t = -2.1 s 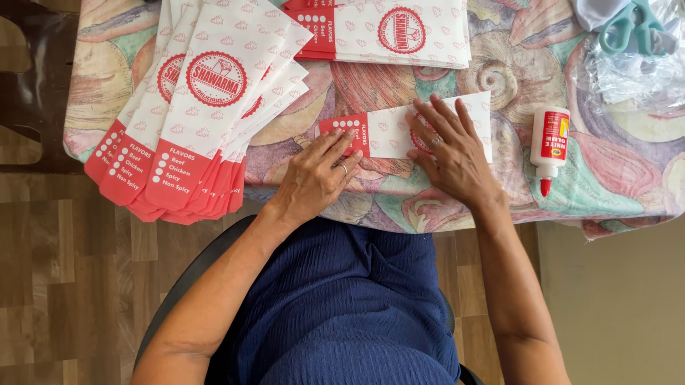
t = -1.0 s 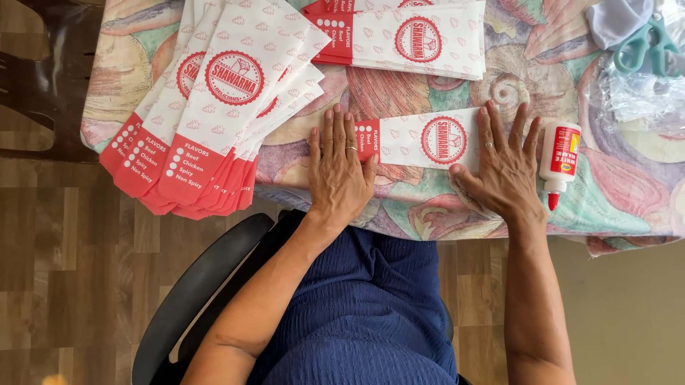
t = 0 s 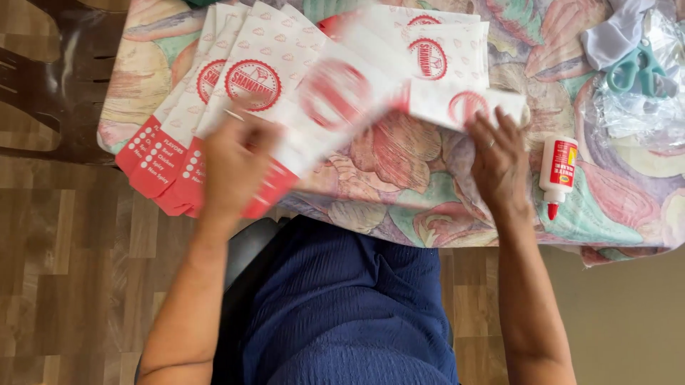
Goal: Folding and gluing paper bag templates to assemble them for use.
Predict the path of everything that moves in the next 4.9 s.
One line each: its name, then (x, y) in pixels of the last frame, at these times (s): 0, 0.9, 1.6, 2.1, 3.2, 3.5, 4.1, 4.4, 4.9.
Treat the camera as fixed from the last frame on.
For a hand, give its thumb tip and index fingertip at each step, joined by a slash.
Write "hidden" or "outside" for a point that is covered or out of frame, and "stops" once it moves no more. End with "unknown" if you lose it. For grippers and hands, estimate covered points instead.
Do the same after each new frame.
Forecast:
white glue bottle with red cap: (559, 171) (582, 188) (551, 192) (447, 171) (559, 177) stops
red and white shawarma paper bag: (310, 123) (251, 97) stops
red and white shawarma paper bag: (444, 105) (421, 152) stops
left hand: (275, 128)/(277, 132) (379, 173)/(383, 163) (377, 147)/(372, 144) (377, 141)/(371, 144) (383, 171)/(384, 167) (383, 172)/(384, 169) (373, 183)/(379, 171) (386, 163)/(374, 164) (410, 183)/(363, 121)
right hand: (479, 132)/(468, 123) (574, 189)/(592, 184) (545, 193)/(576, 193) (432, 177)/(461, 158) (469, 180)/(464, 179) (466, 179)/(461, 180) (437, 169)/(451, 122) (443, 180)/(466, 126) (454, 186)/(491, 121)

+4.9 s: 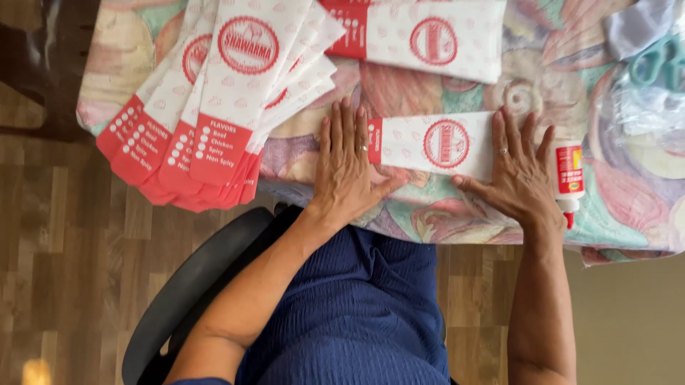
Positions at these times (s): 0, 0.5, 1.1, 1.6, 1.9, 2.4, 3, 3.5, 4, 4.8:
white glue bottle with red cap: (569, 176) (569, 176) (569, 176) (567, 184) (594, 192) (554, 193) (439, 178) (489, 161) (562, 163) (562, 163)
red and white shawarma paper bag: (422, 143) (406, 185) (239, 84) stops
red and white shawarma paper bag: (409, 37) (409, 37) (420, 150) stops
left hand: (408, 177)/(362, 109) (380, 190)/(417, 175) (215, 91)/(202, 61) (377, 169)/(385, 164) (383, 153)/(369, 164) (381, 141)/(372, 140) (376, 134)/(371, 136) (384, 140)/(378, 144) (379, 170)/(381, 170) (371, 180)/(380, 168)
right hand: (455, 182)/(499, 113) (431, 78)/(431, 47) (459, 175)/(456, 161) (551, 182)/(586, 166) (577, 194)/(618, 185) (542, 193)/(571, 188) (425, 183)/(452, 168) (501, 163)/(534, 172) (520, 160)/(525, 159) (433, 159)/(442, 117)

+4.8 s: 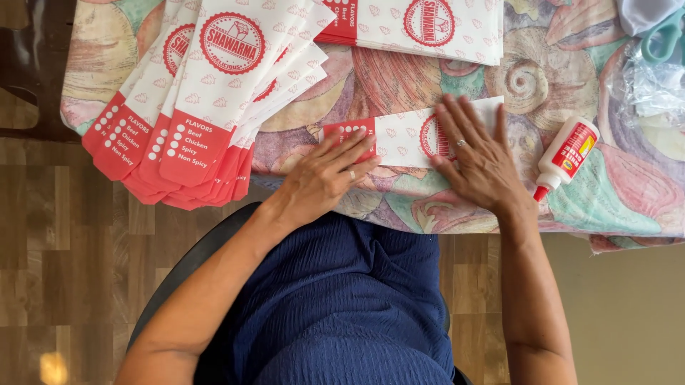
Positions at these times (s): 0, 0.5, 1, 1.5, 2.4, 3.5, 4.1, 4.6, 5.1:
white glue bottle with red cap: (567, 154) (567, 154) (567, 154) (567, 154) (576, 171) (519, 166) (378, 144) (571, 148) (571, 148)
red and white shawarma paper bag: (415, 139) (415, 137) (418, 137) (326, 126) (220, 75) stops
red and white shawarma paper bag: (404, 21) (404, 21) (404, 21) (419, 26) (419, 126) (418, 126) (418, 110) (419, 124) (419, 125)
left hand: (365, 174)/(375, 160) (416, 158)/(414, 127) (416, 194)/(392, 120) (279, 127)/(276, 104) (368, 146)/(368, 139) (369, 116)/(359, 110) (366, 111)/(366, 115) (375, 150)/(381, 143) (369, 176)/(380, 145)
right hand: (430, 150)/(438, 104) (436, 160)/(462, 102) (468, 123)/(510, 92) (442, 54)/(439, 44) (567, 161)/(579, 160) (517, 162)/(550, 160) (387, 143)/(409, 119) (583, 138)/(619, 126) (447, 178)/(476, 119)

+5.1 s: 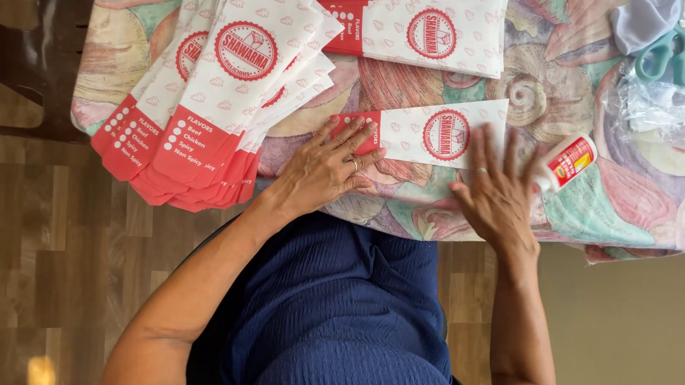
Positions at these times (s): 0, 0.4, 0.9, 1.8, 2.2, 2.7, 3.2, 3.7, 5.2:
red and white shawarma paper bag: (421, 134) (419, 134) (400, 182) (232, 83) stops
red and white shawarma paper bag: (407, 32) (407, 32) (407, 32) (419, 130) (419, 129) (421, 130) (419, 130) (420, 131) (413, 132)
left hand: (371, 182)/(383, 153) (339, 172)/(299, 134) (383, 191)/(404, 185) (364, 149)/(381, 137) (369, 147)/(376, 141) (372, 147)/(374, 144) (373, 146)/(375, 143) (372, 147)/(374, 148) (351, 126)/(334, 104)
right hand: (448, 185)/(476, 130) (451, 187)/(491, 134) (500, 103)/(512, 96) (541, 149)/(546, 142) (555, 180)/(584, 179) (483, 174)/(481, 170) (479, 170)/(477, 169) (459, 147)/(455, 143) (404, 162)/(428, 98)

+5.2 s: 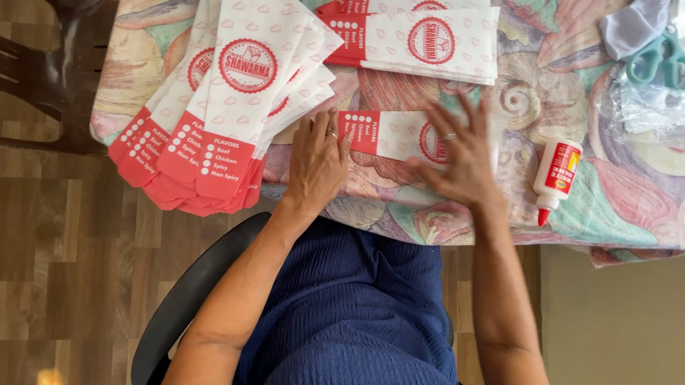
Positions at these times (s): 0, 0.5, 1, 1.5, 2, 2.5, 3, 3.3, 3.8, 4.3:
white glue bottle with red cap: (558, 175) (558, 175) (558, 175) (560, 183) (582, 192) (547, 181) (461, 163) (403, 150) (440, 149) (464, 204)
red and white shawarma paper bag: (412, 137) (418, 135) (418, 136) (410, 136) (409, 137) (406, 138) (407, 133) (415, 122) (405, 127) (407, 137)
left hand: (352, 131)/(335, 112) (357, 138)/(332, 109) (360, 137)/(335, 109) (364, 144)/(379, 138) (375, 146)/(378, 133) (374, 124)/(375, 110) (381, 121)/(367, 120) (377, 116)/(369, 118) (371, 146)/(374, 141) (363, 169)/(367, 160)
right hand: (403, 164)/(424, 103) (477, 136)/(513, 99) (486, 208)/(525, 163) (561, 181)/(564, 179) (574, 193)/(608, 192) (541, 185)/(569, 187) (454, 170)/(483, 159) (397, 157)/(424, 147) (443, 158)/(470, 142) (477, 205)/(483, 177)

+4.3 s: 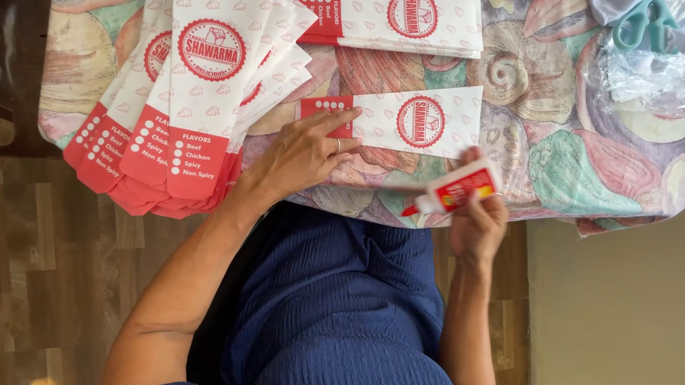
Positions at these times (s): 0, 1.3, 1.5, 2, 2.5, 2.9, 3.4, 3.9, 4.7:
white glue bottle with red cap: (458, 189) (551, 152) stops
red and white shawarma paper bag: (395, 120) (209, 94) stops
red and white shawarma paper bag: (386, 16) (411, 76) (396, 123) stops
left hand: (351, 157)/(355, 148) (183, 113)/(181, 104) (324, 144)/(330, 140) (340, 151)/(346, 147) (343, 151)/(348, 146) (347, 152)/(352, 152) (399, 124)/(406, 113) (316, 133)/(313, 112) (352, 146)/(317, 103)
right hand: (471, 189)/(476, 159) (456, 104)/(437, 95) (430, 154)/(423, 144) (454, 150)/(451, 147) (456, 145)/(454, 145) (421, 145)/(421, 123) (424, 149)/(427, 92) (423, 152)/(428, 91) (410, 171)/(435, 109)

